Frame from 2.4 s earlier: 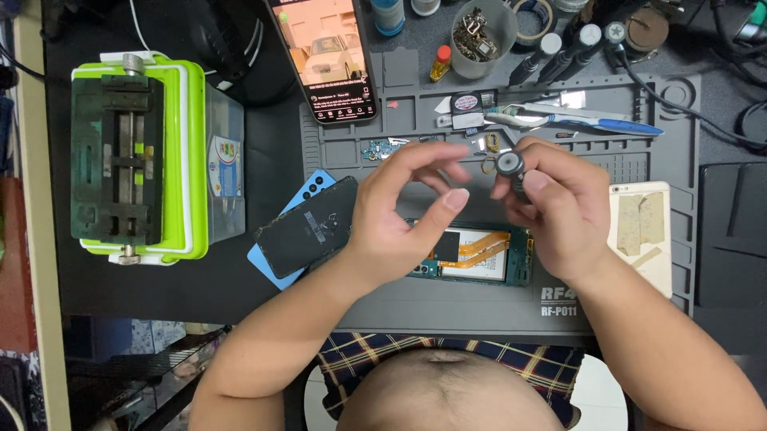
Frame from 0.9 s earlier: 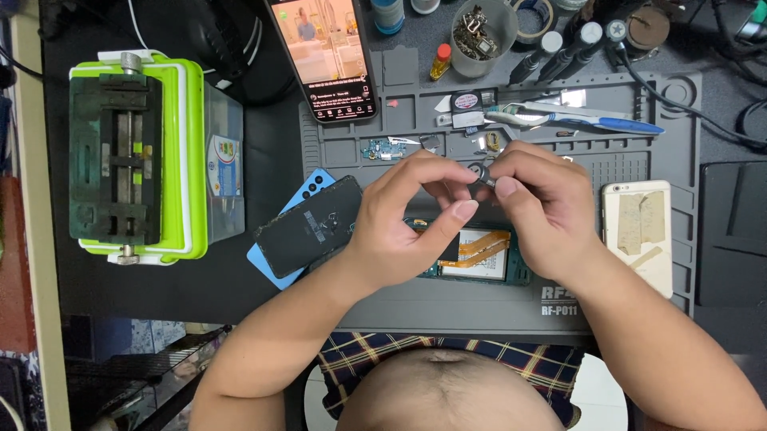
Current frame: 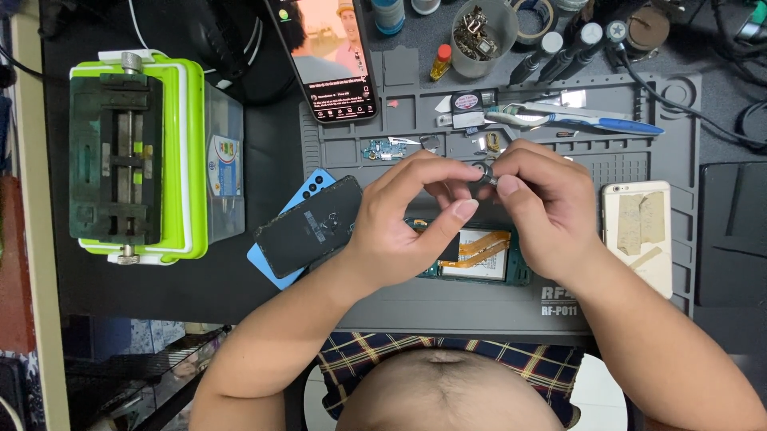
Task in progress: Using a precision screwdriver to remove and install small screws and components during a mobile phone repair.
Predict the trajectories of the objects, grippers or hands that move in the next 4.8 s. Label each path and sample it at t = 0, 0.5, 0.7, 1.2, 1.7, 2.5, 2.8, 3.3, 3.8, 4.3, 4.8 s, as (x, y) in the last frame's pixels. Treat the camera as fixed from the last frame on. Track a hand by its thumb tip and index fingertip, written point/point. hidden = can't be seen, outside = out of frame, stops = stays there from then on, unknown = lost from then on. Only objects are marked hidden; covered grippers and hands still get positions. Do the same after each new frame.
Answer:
dark gray precision screwdriver: (488, 177) (492, 175) (496, 175) (625, 153) (660, 159) (557, 187) (550, 184) (557, 189) (507, 179) (486, 204) (471, 208)
left hand: (471, 200)/(476, 177) (471, 200)/(477, 177) (471, 200)/(478, 172) (472, 200)/(482, 169) (466, 197)/(482, 173) (477, 205)/(486, 200) (480, 209)/(489, 202) (475, 204)/(488, 182) (474, 204)/(480, 166) (486, 219)/(478, 192) (489, 222)/(482, 194)
right hand: (503, 174)/(490, 197) (506, 173)/(490, 194) (511, 172)/(491, 191) (689, 136)/(598, 186) (591, 136)/(618, 184) (498, 176)/(544, 215) (500, 176)/(526, 207) (563, 190)/(522, 216) (519, 188)/(497, 203) (505, 198)/(487, 217) (489, 199)/(480, 212)

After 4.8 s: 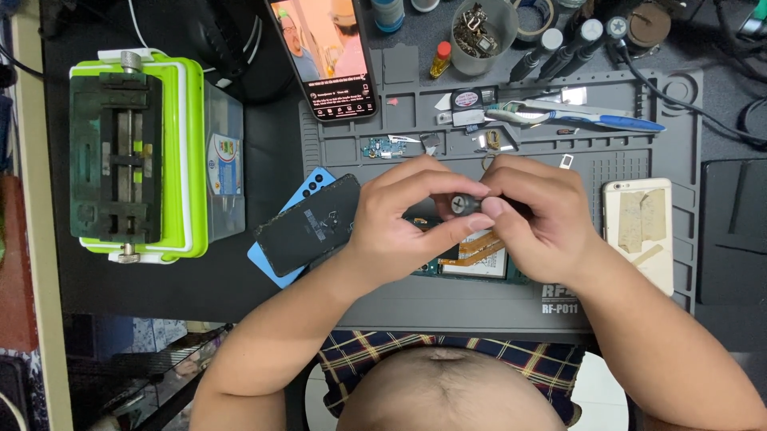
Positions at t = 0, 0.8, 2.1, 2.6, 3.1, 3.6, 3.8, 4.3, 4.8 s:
dark gray precision screwdriver: (471, 206) (459, 192) (464, 182) (560, 183) (590, 184) (592, 192) (621, 190) (549, 209) (533, 221)
left hand: (488, 220)/(481, 192) (465, 202)/(471, 183) (456, 211)/(456, 162) (456, 199)/(473, 201) (457, 205)/(472, 206) (446, 209)/(464, 212) (443, 210)/(460, 210) (444, 206)/(462, 208) (449, 204)/(467, 207)
right hand: (488, 197)/(480, 210) (473, 194)/(476, 198) (473, 188)/(471, 183) (558, 179)/(548, 216) (529, 185)/(562, 212) (569, 187)/(586, 214) (575, 168)/(601, 197) (492, 191)/(539, 223) (481, 195)/(523, 227)

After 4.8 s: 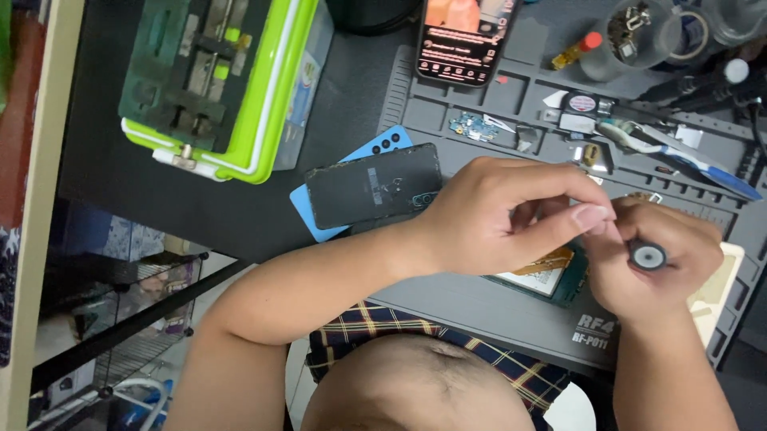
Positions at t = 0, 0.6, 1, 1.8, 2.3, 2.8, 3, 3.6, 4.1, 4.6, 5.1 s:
dark gray precision screwdriver: (644, 255) (634, 256) (631, 256) (619, 256) (603, 248) (600, 245) (599, 245) (594, 230) (620, 208) (591, 222) (572, 237)
left hand: (595, 215)/(606, 223) (597, 212)/(606, 217) (599, 212)/(604, 218) (600, 217)/(606, 221) (606, 236)/(605, 224) (605, 232)/(605, 223) (607, 238)/(605, 225) (606, 241)/(609, 223) (593, 179)/(562, 191) (570, 123)/(545, 126) (580, 115)/(566, 113)
right hand: (595, 211)/(621, 256) (586, 211)/(620, 264) (586, 213)/(625, 265) (583, 212)/(623, 265) (580, 219)/(585, 247) (582, 221)/(582, 246) (580, 220)/(577, 244) (579, 214)/(575, 237) (594, 182)/(624, 239) (569, 203)/(604, 248) (559, 218)/(591, 254)

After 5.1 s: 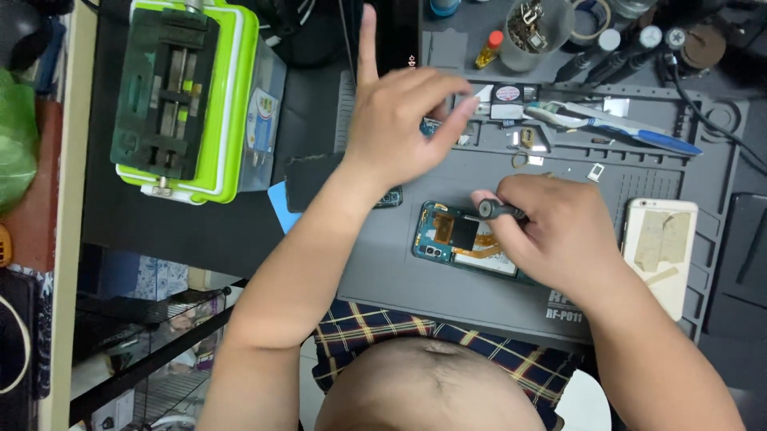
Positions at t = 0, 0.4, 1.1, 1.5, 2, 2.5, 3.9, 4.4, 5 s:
dark gray precision screwdriver: (501, 211) (491, 211) (494, 210) (491, 206) (523, 195) (518, 193) (566, 196) (557, 198) (522, 176)
left hand: (477, 102)/(473, 102) (491, 151)/(481, 150) (484, 153)/(484, 150) (484, 161)/(472, 170) (486, 184)/(480, 186) (491, 207)/(492, 199) (503, 200)/(526, 155) (496, 200)/(528, 168) (488, 179)/(497, 155)
right hand: (484, 195)/(521, 224) (499, 207)/(509, 222) (482, 202)/(503, 222) (479, 202)/(494, 213) (502, 183)/(504, 204) (502, 198)/(507, 206) (516, 190)/(538, 203) (513, 177)/(549, 216) (507, 189)/(528, 165)

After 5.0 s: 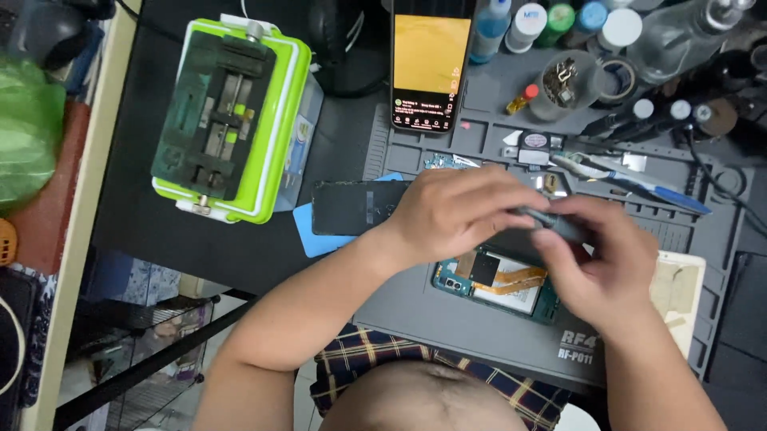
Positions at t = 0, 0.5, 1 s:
dark gray precision screwdriver: (558, 225) (545, 227) (506, 226)
left hand: (528, 227)/(541, 206) (530, 235)/(518, 236) (524, 211)/(533, 209)
right hand: (539, 234)/(560, 213) (566, 228)/(563, 206) (519, 243)/(517, 224)

